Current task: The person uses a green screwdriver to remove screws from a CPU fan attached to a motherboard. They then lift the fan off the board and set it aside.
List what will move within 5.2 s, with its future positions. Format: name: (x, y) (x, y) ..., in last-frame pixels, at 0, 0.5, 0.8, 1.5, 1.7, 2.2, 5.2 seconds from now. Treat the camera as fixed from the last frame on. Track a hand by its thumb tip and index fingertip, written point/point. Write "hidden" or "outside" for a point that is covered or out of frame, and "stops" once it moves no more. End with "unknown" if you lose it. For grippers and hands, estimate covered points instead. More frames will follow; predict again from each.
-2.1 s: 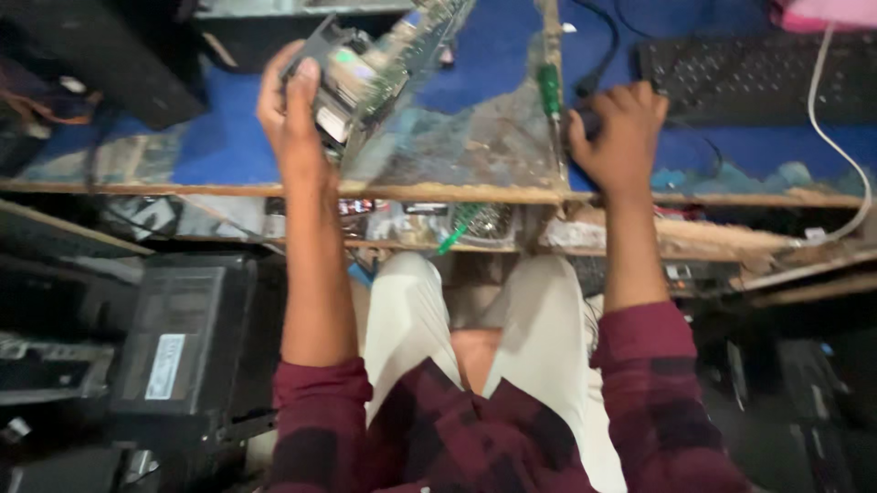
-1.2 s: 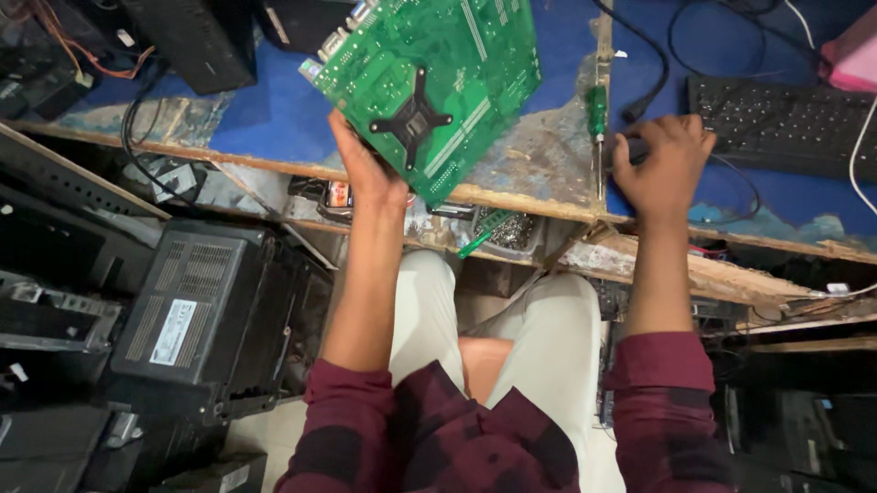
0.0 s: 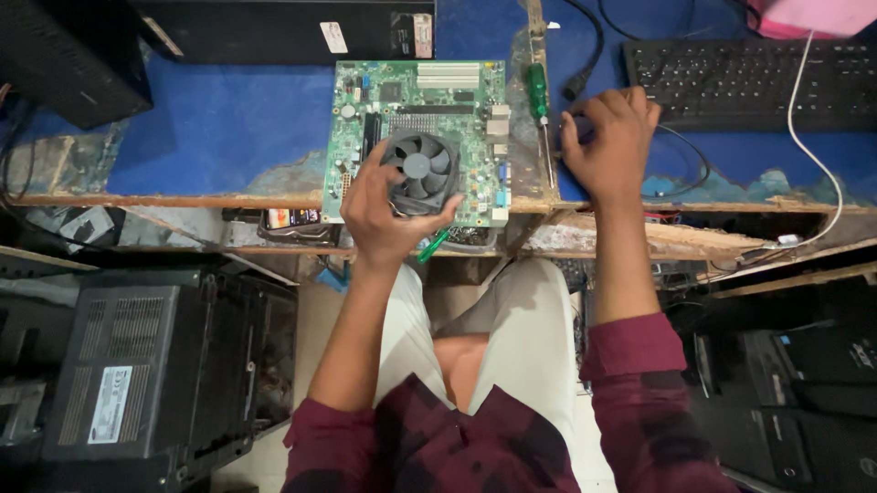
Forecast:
left hand: (456, 193)/(399, 175) (438, 196)/(372, 118) (241, 92)/(278, 67) (228, 85)/(292, 76) (230, 89)/(295, 79) (224, 87)/(294, 76) (229, 94)/(296, 86)
right hand: (565, 118)/(574, 116) (573, 116)/(578, 112) (581, 115)/(583, 111) outside outside outside unknown

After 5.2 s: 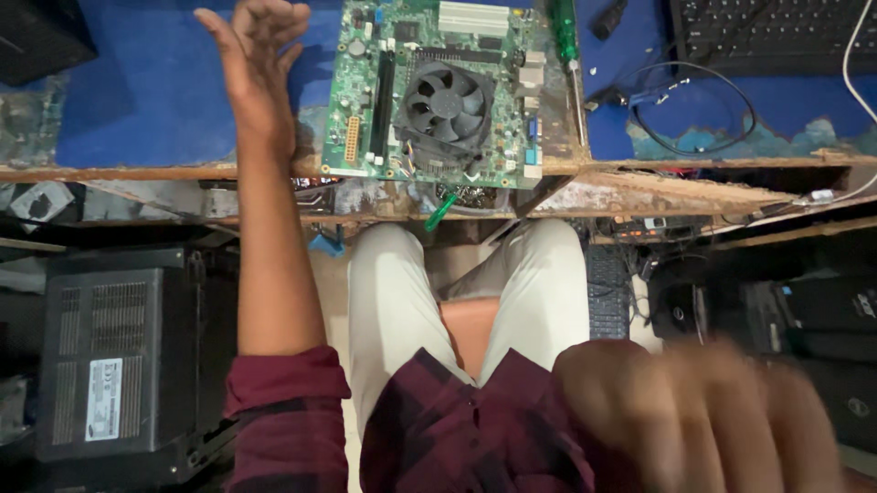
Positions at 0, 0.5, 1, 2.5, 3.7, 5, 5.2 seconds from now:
large green-handled screwdriver: (570, 62) (570, 62) (566, 40) (534, 179) (480, 242) (572, 246) (538, 228)
left hand: (199, 23)/(282, 13) (196, 7)/(281, 3) (199, 4)/(281, 2) (391, 92)/(364, 34) (390, 88)/(364, 42) (384, 80)/(364, 43) (386, 82)/(364, 48)

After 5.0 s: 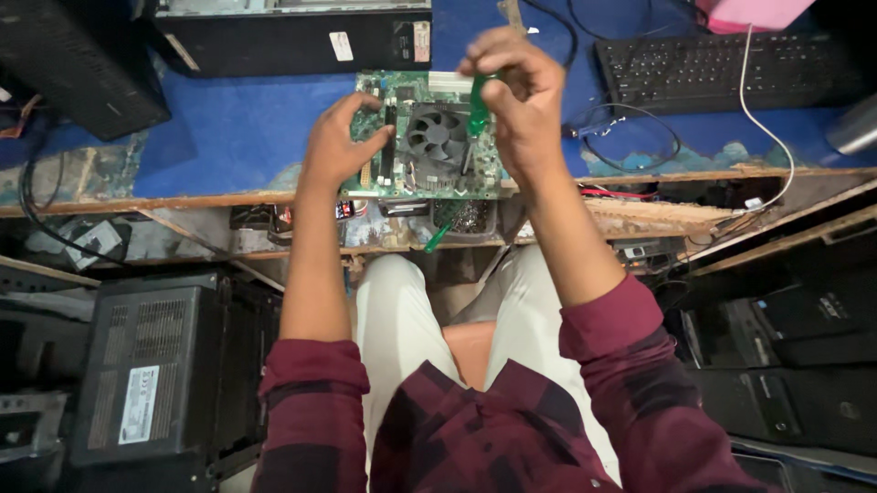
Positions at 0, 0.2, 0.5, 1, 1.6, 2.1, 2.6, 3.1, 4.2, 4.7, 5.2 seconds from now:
large green-handled screwdriver: (476, 131) (477, 132) (482, 131) (476, 134) (480, 126) (487, 130) (474, 125) (479, 133) (479, 117) (488, 94) (491, 89)
left hand: (390, 130)/(375, 105) (391, 132)/(375, 109) (392, 131)/(375, 110) (392, 133)/(376, 110) (392, 132)/(377, 108) (393, 130)/(378, 107) (392, 129)/(377, 107) (391, 128)/(375, 106) (368, 99)/(356, 90) (629, 263)/(574, 212) (661, 310)/(595, 252)
right hand: (481, 71)/(481, 64) (479, 69)/(485, 65) (523, 62)/(507, 73) (505, 75)/(489, 79) (504, 69)/(500, 72) (533, 73)/(508, 74) (492, 67)/(479, 70) (525, 70)/(504, 92) (477, 45)/(479, 39) (464, 49)/(475, 33) (475, 45)/(484, 28)

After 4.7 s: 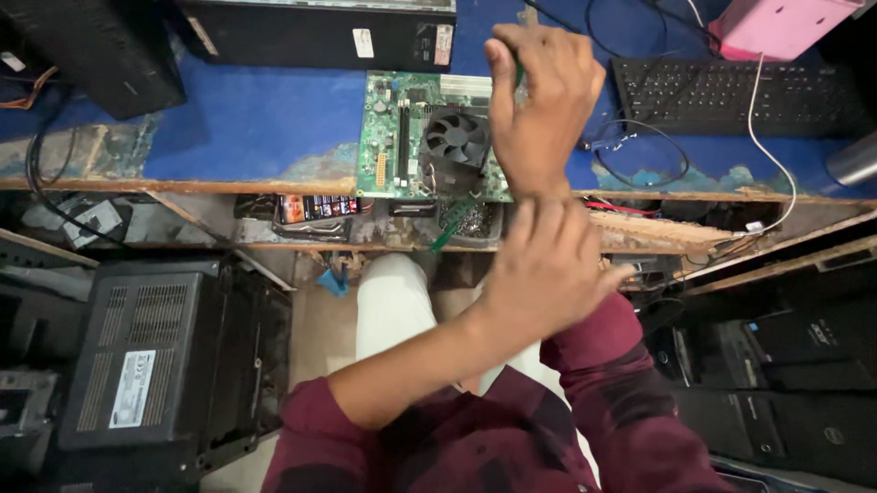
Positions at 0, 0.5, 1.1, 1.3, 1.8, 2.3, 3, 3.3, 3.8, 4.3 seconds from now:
large green-handled screwdriver: (507, 99) (510, 94) (506, 99) (507, 98) (505, 99) (501, 106) (512, 116) (516, 119) (508, 112) (499, 109)
left hand: (633, 275)/(583, 220) (661, 323)/(599, 262) (658, 318)/(587, 241) (652, 311)/(582, 242) (631, 318)/(584, 254) (612, 330)/(591, 298) (496, 150)/(497, 145) (503, 155)/(491, 143) (497, 153)/(495, 139) (496, 153)/(495, 140)
right hand: (487, 52)/(500, 38) (498, 49)/(508, 33) (489, 52)/(503, 38) (492, 54)/(503, 38) (488, 55)/(505, 37) (492, 55)/(505, 33) (554, 49)/(527, 54) (515, 58)/(518, 47) (485, 67)/(497, 40) (482, 74)/(493, 42)

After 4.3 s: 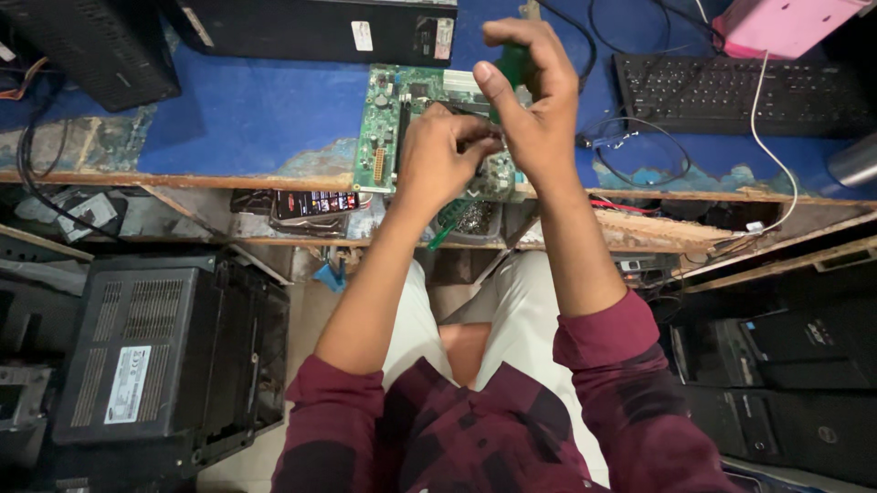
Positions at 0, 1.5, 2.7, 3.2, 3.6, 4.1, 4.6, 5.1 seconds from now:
large green-handled screwdriver: (500, 104) (518, 76) (423, 96) (429, 119) (436, 103) (435, 112) (427, 113) (438, 120)
left hand: (497, 149)/(495, 136) (407, 112)/(426, 103) (425, 171)/(414, 110) (414, 145)/(417, 121) (432, 155)/(425, 128) (430, 151)/(424, 125) (429, 148)/(431, 131) (434, 143)/(443, 133)
right hand: (483, 67)/(495, 34) (514, 24)/outside (396, 88)/(405, 33) (415, 76)/(413, 50) (450, 57)/(435, 74) (450, 23)/(434, 60) (402, 28)/(424, 68) (435, 88)/(431, 71)

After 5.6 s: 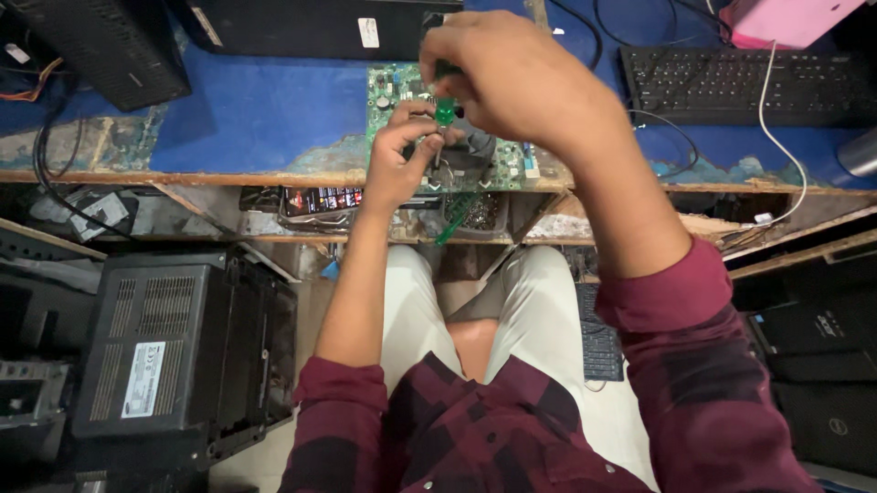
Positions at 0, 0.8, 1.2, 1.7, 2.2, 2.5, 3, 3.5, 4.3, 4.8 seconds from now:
large green-handled screwdriver: (445, 114) (446, 114) (435, 116) (446, 111) (442, 119) (438, 112) (450, 93) (445, 120) stops
left hand: (445, 138)/(455, 132) (444, 143)/(454, 132) (443, 145)/(447, 133) (446, 144)/(456, 140) (448, 152)/(450, 141) (441, 148)/(453, 138) (441, 149)/(447, 140) (448, 155)/(449, 144) (444, 155)/(447, 146) (440, 150)/(439, 140)
right hand: (439, 89)/(440, 71) (442, 106)/(431, 79) (398, 66)/(466, 62) (461, 86)/(438, 66) (408, 62)/(458, 66) (436, 78)/(429, 66) (467, 9)/(443, 64) (432, 86)/(441, 73) (419, 91)/(443, 72) (427, 115)/(428, 80)

